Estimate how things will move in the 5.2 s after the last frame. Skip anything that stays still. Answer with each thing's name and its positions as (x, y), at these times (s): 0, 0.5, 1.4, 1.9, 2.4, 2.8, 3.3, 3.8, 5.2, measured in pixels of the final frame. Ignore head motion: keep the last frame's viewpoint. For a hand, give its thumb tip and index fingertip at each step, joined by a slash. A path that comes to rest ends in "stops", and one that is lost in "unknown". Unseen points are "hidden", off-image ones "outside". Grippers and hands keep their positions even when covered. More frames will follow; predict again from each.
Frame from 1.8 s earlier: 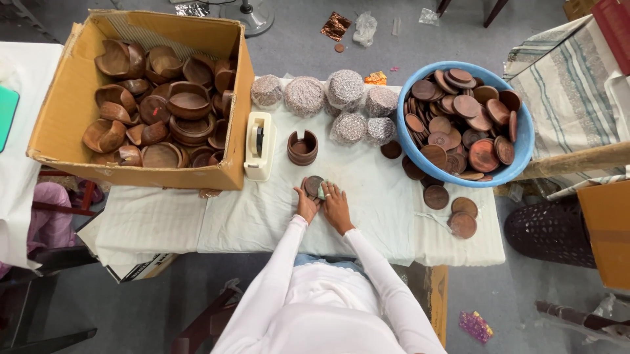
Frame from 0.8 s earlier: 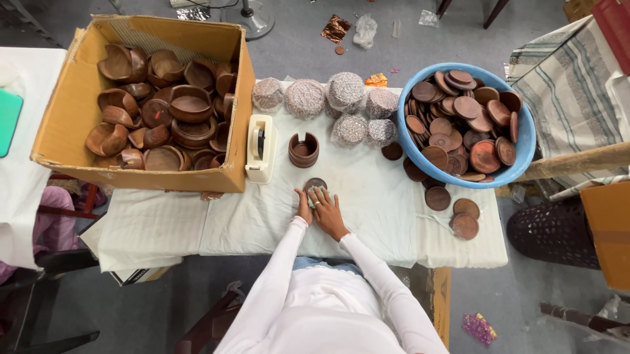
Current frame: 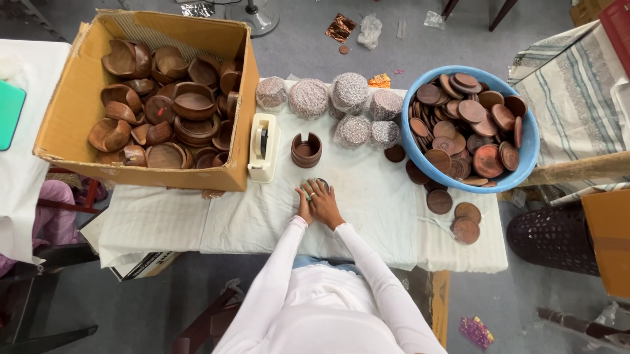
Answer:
small green sandpaper piece: (311, 195) (321, 196) (315, 193) (321, 189) (322, 187) (323, 192) (320, 192) (313, 190) (310, 187)
left hand: (294, 188)/(314, 183) (292, 186)/(316, 179) (307, 182)/(319, 183) (312, 184)/(319, 183) stops
right hand: (311, 200)/(303, 184) (315, 205)/(322, 185) (310, 200)/(315, 180) (324, 195)/(320, 179) (326, 191)/(322, 174) (326, 197)/(321, 181) (322, 198)/(319, 182) (317, 199)/(312, 184) (312, 197)/(307, 181)

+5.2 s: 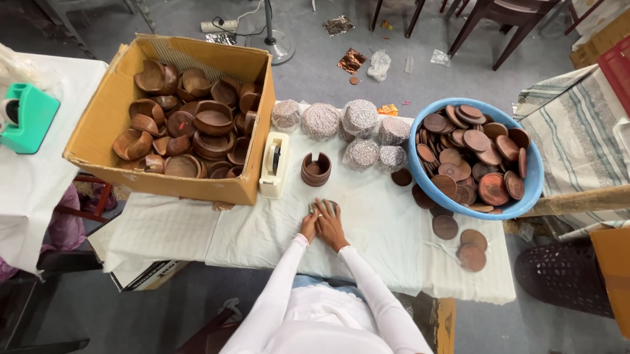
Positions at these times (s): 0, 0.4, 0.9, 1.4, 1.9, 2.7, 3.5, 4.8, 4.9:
small green sandpaper piece: (314, 208) (321, 219) (327, 211) (330, 207) (322, 209) (322, 207) (319, 211) (324, 202) (325, 202)
left hand: (317, 205)/(324, 203) (315, 206)/(323, 203) (315, 205)/(323, 202) (316, 205)/(325, 205) (314, 205)/(323, 205) (306, 203)/(321, 206) (326, 218)/(325, 208) (320, 215)/(318, 205) (321, 214)/(318, 204)
right hand: (315, 218)/(312, 202) (320, 222)/(317, 206) (328, 215)/(331, 198) (331, 209)/(333, 194) (325, 210)/(322, 196) (324, 211)/(322, 196) (321, 217)/(317, 200) (324, 202)/(325, 192) (324, 203)/(325, 191)

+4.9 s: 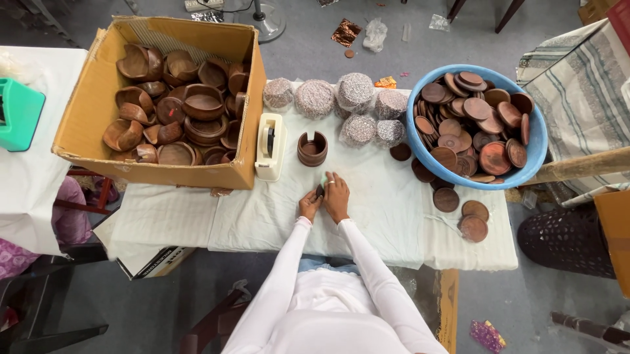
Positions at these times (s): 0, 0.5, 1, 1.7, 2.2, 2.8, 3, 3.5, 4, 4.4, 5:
round dark wooden coaster: (320, 190) (320, 186) (319, 187) (319, 175) (329, 186) (331, 188) (330, 188) (312, 165) (319, 169) (320, 180) (322, 195)
small green sandpaper piece: (327, 182) (328, 180) (319, 184) (325, 176) (329, 177) (328, 176) (327, 174) (325, 183) (319, 171) (318, 189) (324, 189)
left hand: (323, 194)/(320, 184) (318, 190)/(317, 182) (315, 186)/(316, 179) (318, 177)/(321, 172) (321, 178)/(324, 173) (323, 176)/(329, 175) (325, 179)/(330, 177) (301, 168)/(307, 164) (308, 171)/(312, 168) (312, 182)/(317, 180) (311, 189)/(321, 186)
right hand: (326, 183)/(327, 171) (328, 183)/(330, 170) (321, 189)/(320, 173) (329, 176)/(329, 163) (331, 174)/(321, 169) (332, 175)/(323, 170) (331, 173)/(323, 168) (323, 188)/(330, 170) (311, 179)/(315, 159) (309, 201)/(308, 191) (324, 189)/(323, 177)

